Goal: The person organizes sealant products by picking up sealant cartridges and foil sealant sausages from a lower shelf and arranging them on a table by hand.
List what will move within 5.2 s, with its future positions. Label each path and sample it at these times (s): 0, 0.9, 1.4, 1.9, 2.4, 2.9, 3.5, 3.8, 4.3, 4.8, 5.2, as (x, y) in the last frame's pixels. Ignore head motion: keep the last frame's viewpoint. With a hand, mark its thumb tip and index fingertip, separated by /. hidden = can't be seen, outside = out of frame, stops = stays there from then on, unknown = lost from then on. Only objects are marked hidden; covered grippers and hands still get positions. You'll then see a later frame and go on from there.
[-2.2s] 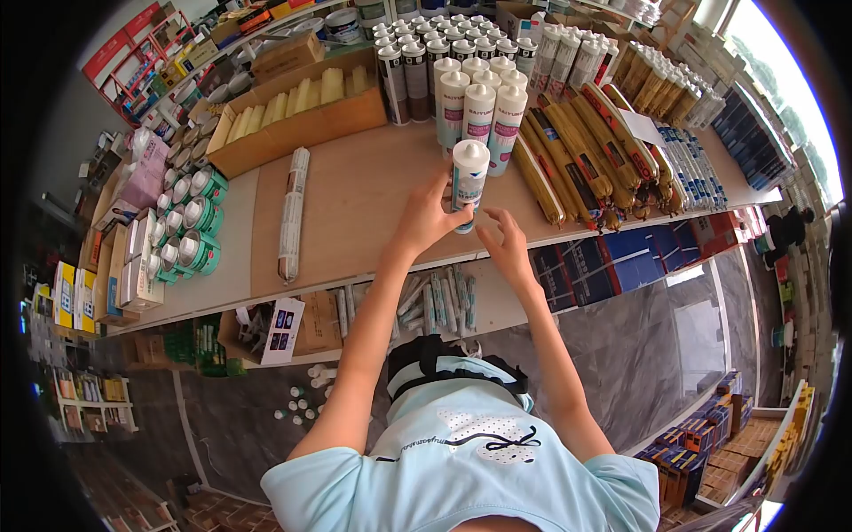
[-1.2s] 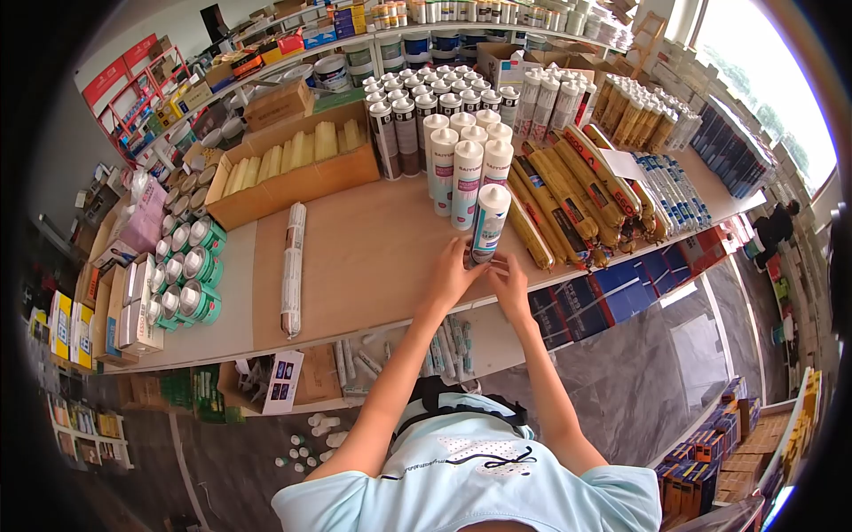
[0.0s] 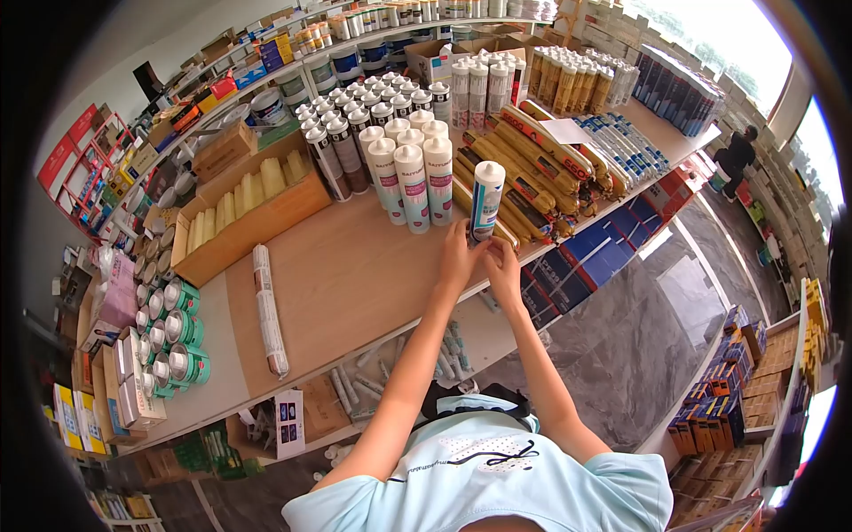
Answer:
white sealant cartridge with magenta label: hidden hidden (492, 294) (492, 294) (492, 294) (492, 294) (492, 294) (487, 294) (488, 296) (507, 321) (532, 327)
left hand: (485, 241)/(472, 221) (527, 295)/(530, 279) (531, 326)/(532, 308) (525, 334)/(527, 322) (506, 340)/(507, 331) (488, 338)/(486, 333) (489, 310)/(481, 312) (496, 308)/(483, 309) (496, 311)/(490, 315) (497, 340)/(495, 341) (512, 352)/(508, 349)
right hand: (485, 253)/(491, 237) (533, 294)/(547, 275) (542, 324)/(559, 304) (531, 349)/(543, 335) (521, 343)/(531, 331) (506, 348)/(512, 337) (497, 323)/(504, 313) (496, 320)/(502, 312) (496, 321)/(503, 314) (508, 334)/(504, 338) (531, 335)/(521, 338)

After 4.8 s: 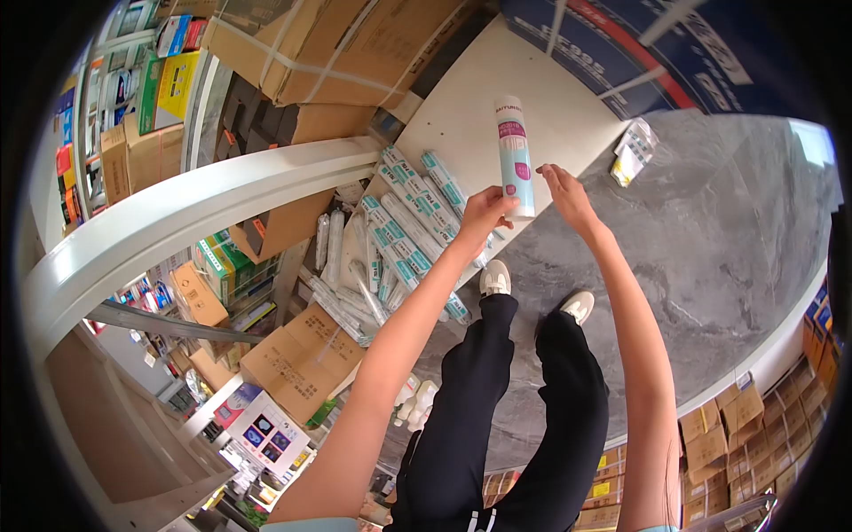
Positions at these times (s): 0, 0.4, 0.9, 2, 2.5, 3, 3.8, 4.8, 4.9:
white sealant cartridge with magenta label: (514, 157) (593, 276) hidden hidden hidden hidden hidden hidden hidden
left hand: (515, 200)/(514, 197) (532, 324)/(526, 290) outside unknown
right hand: (545, 167)/(542, 171) (607, 234)/(575, 226) unknown

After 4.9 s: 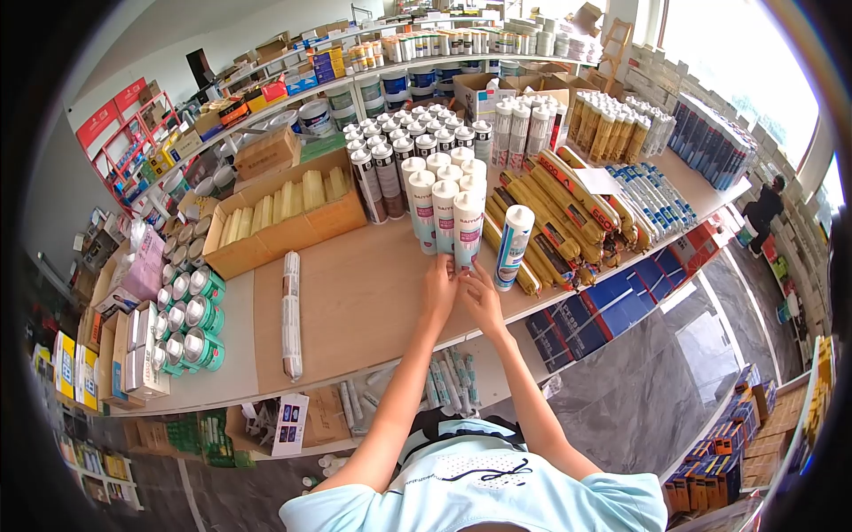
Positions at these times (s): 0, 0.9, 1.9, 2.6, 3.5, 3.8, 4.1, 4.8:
left hand: (463, 271)/(454, 262) (448, 329)/(439, 311) (453, 413)/(443, 398) (311, 419)/(301, 410) (300, 376)/(281, 369) (300, 373)/(283, 370) (292, 373)/(276, 370) (287, 371)/(266, 364)
right hand: (463, 292)/(459, 276) (459, 340)/(459, 312) (460, 419)/(453, 385) (341, 403)/(334, 379) (291, 331)/(306, 312) (283, 326)/(302, 309) (276, 328)/(290, 311) (269, 327)/(285, 312)

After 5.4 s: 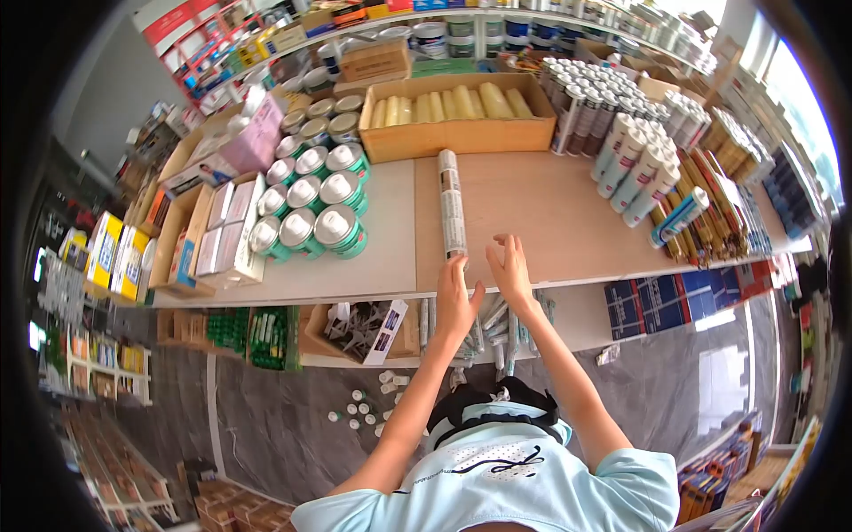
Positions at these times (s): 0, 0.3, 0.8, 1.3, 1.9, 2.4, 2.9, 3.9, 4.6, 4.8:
left hand: (478, 282)/(466, 257) (484, 298)/(484, 280) (527, 371)/(527, 356) (552, 402)/(548, 387) (543, 392)/(541, 379) (515, 389)/(513, 380) (512, 384)/(509, 378) (519, 347)/(516, 349) (514, 344)/(514, 348) (510, 348)/(511, 352)
right hand: (489, 250)/(499, 237) (516, 284)/(519, 272) (555, 349)/(558, 337) (575, 380)/(577, 369) (565, 390)/(567, 380) (533, 387)/(534, 380) (532, 386)/(531, 379) (529, 373)/(529, 370) (526, 379)/(526, 376) (524, 369)/(520, 372)

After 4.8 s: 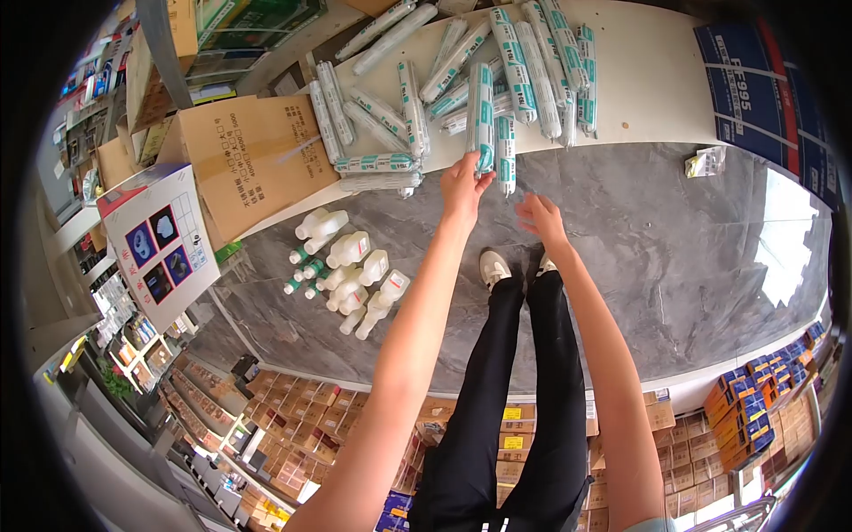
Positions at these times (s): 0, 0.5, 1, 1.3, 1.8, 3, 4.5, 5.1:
teal and white foil sealant sausage: (481, 117) (481, 279) (532, 367) outside hidden hidden hidden hidden
left hand: (475, 151)/(481, 158) (465, 338)/(461, 317) (497, 421)/(470, 380) outside/(476, 504) unknown
right hand: (526, 194)/(522, 196) (489, 209)/(478, 219) (560, 243)/(547, 244) (652, 378)/(634, 353) unknown

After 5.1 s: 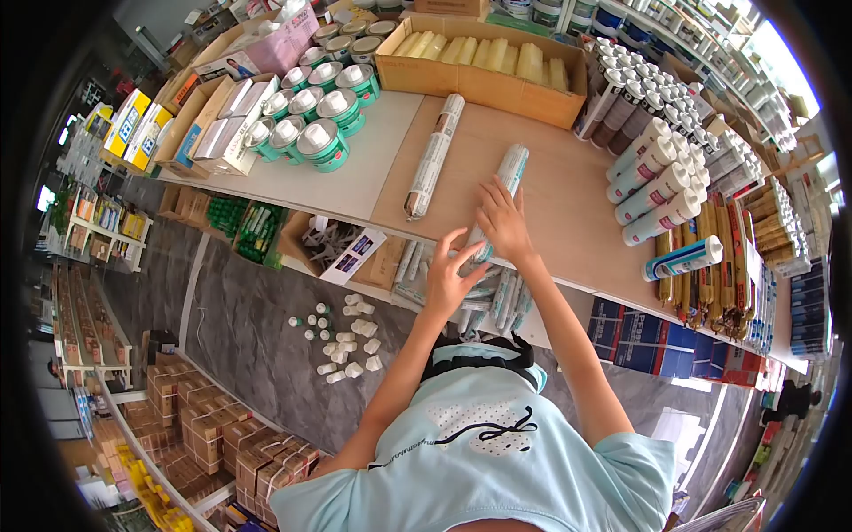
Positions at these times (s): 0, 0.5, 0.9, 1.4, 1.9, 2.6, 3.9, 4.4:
teal and white foil sealant sausage: (495, 206) (508, 208) (510, 211) (518, 216) (522, 218) (518, 213) (538, 220) (525, 233)
left hand: (485, 266)/(483, 243) (486, 263)/(482, 248) (486, 267)/(486, 254) (505, 279)/(506, 264) (500, 287)/(502, 279) (503, 283)/(497, 287) (522, 277)/(512, 283) (501, 272)/(496, 250)
right hand: (480, 212)/(480, 193) (501, 213)/(507, 185) (494, 181)/(508, 159) (519, 183)/(529, 160) (512, 184)/(529, 161) (516, 201)/(541, 195) (538, 218)/(553, 219) (564, 217)/(565, 218)

